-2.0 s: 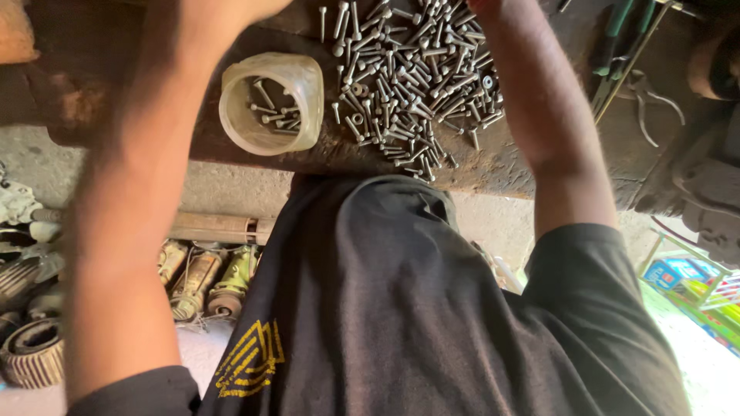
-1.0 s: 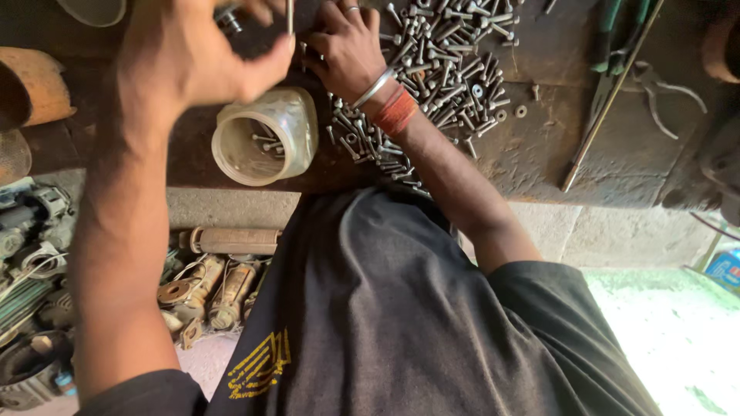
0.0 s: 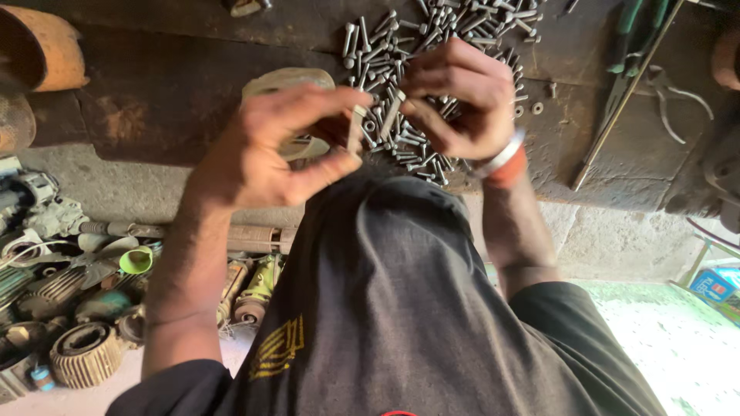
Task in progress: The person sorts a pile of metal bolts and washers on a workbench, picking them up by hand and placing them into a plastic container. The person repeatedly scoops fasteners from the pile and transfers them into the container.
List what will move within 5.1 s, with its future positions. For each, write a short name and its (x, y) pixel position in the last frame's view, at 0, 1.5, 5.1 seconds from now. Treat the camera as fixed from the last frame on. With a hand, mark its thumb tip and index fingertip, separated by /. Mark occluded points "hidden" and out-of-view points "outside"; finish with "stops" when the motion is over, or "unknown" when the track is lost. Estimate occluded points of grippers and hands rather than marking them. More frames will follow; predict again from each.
long steel socket bolt: (355, 131) (378, 156) (352, 187)
long steel socket bolt: (391, 116) (395, 141) (358, 180)
left hand: (348, 158)/(360, 101) (380, 177)/(386, 126) (369, 204)/(351, 157)
right hand: (403, 103)/(408, 90) (396, 153)/(395, 149) (424, 31)/(426, 29)

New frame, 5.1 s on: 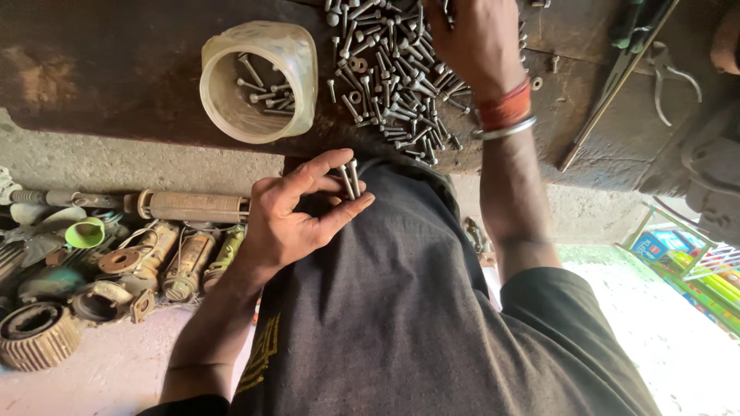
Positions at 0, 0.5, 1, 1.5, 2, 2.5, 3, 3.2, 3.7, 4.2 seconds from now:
long steel socket bolt: (346, 183) (343, 169) (385, 160) (398, 166) (375, 164) (361, 160) (378, 158) (384, 157) (401, 159) (388, 173)
long steel socket bolt: (355, 178) (351, 165) (393, 157) (407, 165) (383, 162) (368, 157) (385, 154) (391, 153) (410, 158) (397, 171)
steel socket bolt: hidden (357, 52) (406, 143) (412, 158) (464, 101) hidden hidden hidden hidden hidden
steel socket bolt: hidden hidden hidden hidden hidden hidden hidden (426, 83) (414, 156) (401, 162)
left hand: (363, 201)/(347, 149) (363, 189)/(342, 140) (397, 182)/(388, 132) (409, 188)/(405, 139) (387, 181)/(379, 137) (378, 176)/(366, 134) (390, 174)/(381, 128) (399, 174)/(392, 127) (412, 181)/(411, 132) (399, 192)/(398, 146)
right hand: outside (344, 49)/(347, 38) (416, 143)/(415, 138) (421, 155)/(418, 142) (452, 94)/(459, 85) (460, 83)/(461, 76) (428, 53)/(429, 53) (428, 96)/(428, 94) (420, 160)/(416, 162) (413, 163)/(410, 165)

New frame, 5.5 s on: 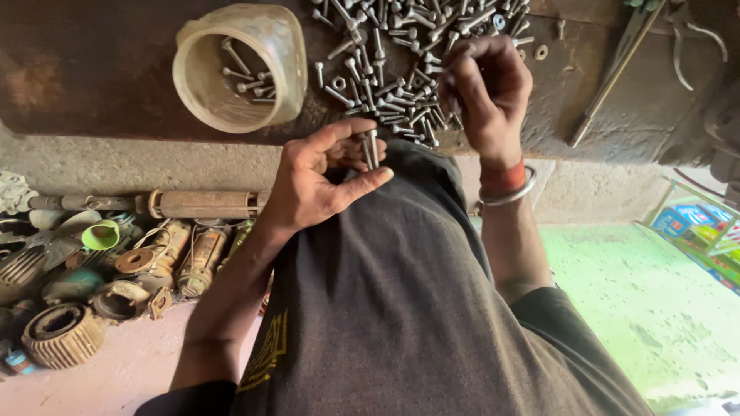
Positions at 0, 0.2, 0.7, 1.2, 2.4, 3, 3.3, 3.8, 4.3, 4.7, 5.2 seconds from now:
long steel socket bolt: (367, 153) (386, 147) (401, 177) (362, 172) (373, 159) (373, 163) (368, 169) (364, 162) (387, 160) (390, 161) (384, 144)
long steel socket bolt: (375, 149) (394, 146) (409, 177) (370, 168) (382, 157) (381, 161) (376, 167) (371, 159) (396, 157) (398, 160) (392, 142)
steel socket bolt: (449, 81) (425, 139) (416, 175) (429, 58) hidden hidden hidden hidden hidden hidden hidden
left hand: (383, 177)/(376, 124) (399, 182)/(399, 127) (410, 203)/(415, 143) (376, 191)/(373, 142) (387, 180)/(382, 128) (387, 188)/(383, 135) (381, 190)/(374, 140) (377, 181)/(367, 132) (399, 184)/(397, 130) (402, 186)/(401, 131) (396, 168)/(396, 115)
right hand: (452, 62)/(454, 57) (447, 128)/(451, 113) (432, 168)/(431, 168) (427, 68)/(419, 64) (420, 136)/(413, 128) (406, 114)/(406, 111) (385, 14)/(391, 6) (380, 13)/(383, 4) (420, 137)/(416, 128) (421, 146)/(415, 138) (412, 130)/(410, 121)

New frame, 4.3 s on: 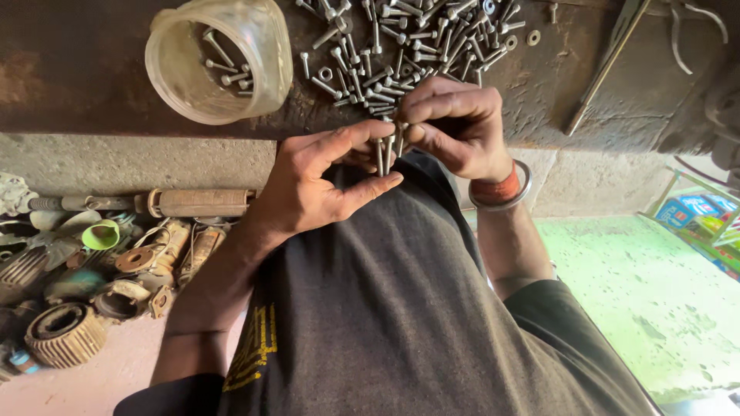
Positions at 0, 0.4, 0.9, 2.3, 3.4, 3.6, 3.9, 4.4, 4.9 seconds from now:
long steel socket bolt: (379, 158) (383, 160) (377, 142) (278, 161) (301, 157) (299, 158) (297, 152) (305, 150) (306, 150)
long steel socket bolt: (388, 155) (391, 158) (385, 140) (285, 156) (308, 152) (307, 153) (305, 148) (311, 145) (313, 145)
pile of bolts and washers: (407, 49) (407, 49) (407, 49) (407, 49) (419, 49) (425, 48) (426, 46) (432, 46) (434, 46)
left hand: (393, 183)/(388, 128) (396, 184)/(392, 128) (390, 166)/(388, 112) (312, 171)/(264, 121) (329, 169)/(291, 120) (328, 168)/(289, 116) (326, 164)/(287, 112) (331, 162)/(297, 112) (331, 161)/(297, 112)
right hand: (413, 134)/(409, 124) (414, 143)/(408, 135) (406, 127)/(404, 118) (421, 109)/(426, 101) (421, 82)/(444, 47) (419, 104)/(468, 50) (429, 84)/(497, 22) (422, 75)/(486, 16) (391, 72)/(437, 6)

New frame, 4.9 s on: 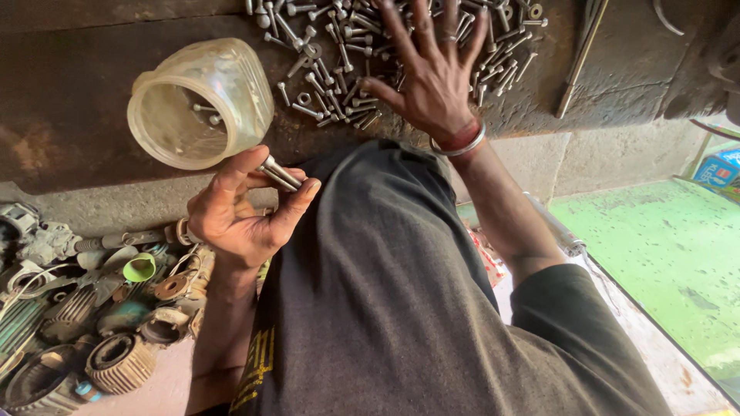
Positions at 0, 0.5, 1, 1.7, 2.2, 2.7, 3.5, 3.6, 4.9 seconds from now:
long steel socket bolt: (277, 178) (278, 180) (279, 179) (277, 180) (279, 177) (273, 179) (299, 173) (302, 171) (195, 193)
long steel socket bolt: (283, 172) (284, 175) (285, 175) (285, 176) (286, 172) (278, 174) (305, 169) (308, 167) (195, 188)
pile of bolts and washers: (384, 55) (384, 55) (386, 55) (376, 58) (379, 56) (379, 53) (397, 52) (400, 48) (399, 56)
left hand: (306, 182)/(260, 145) (309, 182)/(261, 146) (309, 180)/(261, 144) (308, 183)/(261, 148) (309, 181)/(262, 145) (302, 181)/(255, 147) (326, 181)/(291, 137) (328, 182)/(293, 138) (237, 194)/(145, 166)
right hand: (363, 82)/(398, 6) (341, 83)/outside (361, 108)/(406, 20) (356, 38)/outside (349, 46)/outside (386, 33)/outside (352, 151)/(380, 55) (349, 146)/(377, 53) (400, 134)/(426, 74)

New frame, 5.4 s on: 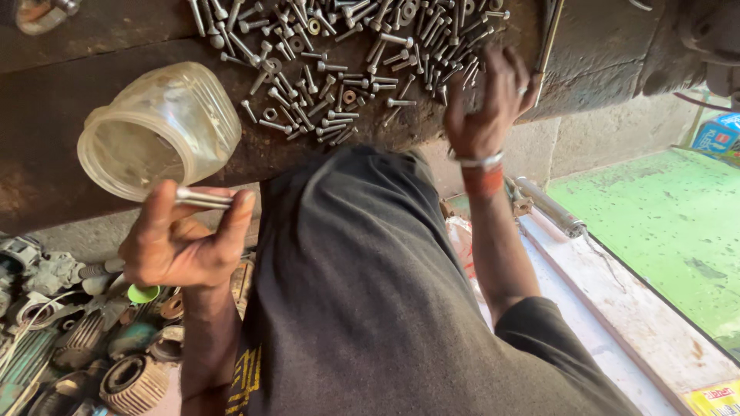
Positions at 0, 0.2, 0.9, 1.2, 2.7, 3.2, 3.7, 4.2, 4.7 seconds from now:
long steel socket bolt: (202, 203) (254, 193) (352, 170) (340, 176) (32, 245) (127, 187) (120, 182) (124, 176) (127, 165)
long steel socket bolt: (205, 196) (259, 186) (360, 164) (349, 171) (30, 237) (124, 181) (116, 176) (122, 170) (127, 158)
steel socket bolt: hidden hidden (391, 154) (358, 159) hidden hidden hidden hidden hidden
left hand: (239, 196)/(164, 180) (277, 189)/(223, 165) (373, 188)/(352, 130) (362, 195)/(339, 137) (67, 226)/(17, 243) (143, 171)/(99, 191) (138, 165)/(93, 186) (140, 158)/(97, 182) (140, 151)/(102, 168)
right hand: (459, 66)/(488, 39) (481, 10)/(492, 18) (407, 131)/(402, 137) (363, 145)/(358, 146) (288, 68)/(279, 53) (223, 96)/(217, 84) (240, 91)/(234, 71) (248, 90)/(244, 74) (238, 137)/(183, 93)

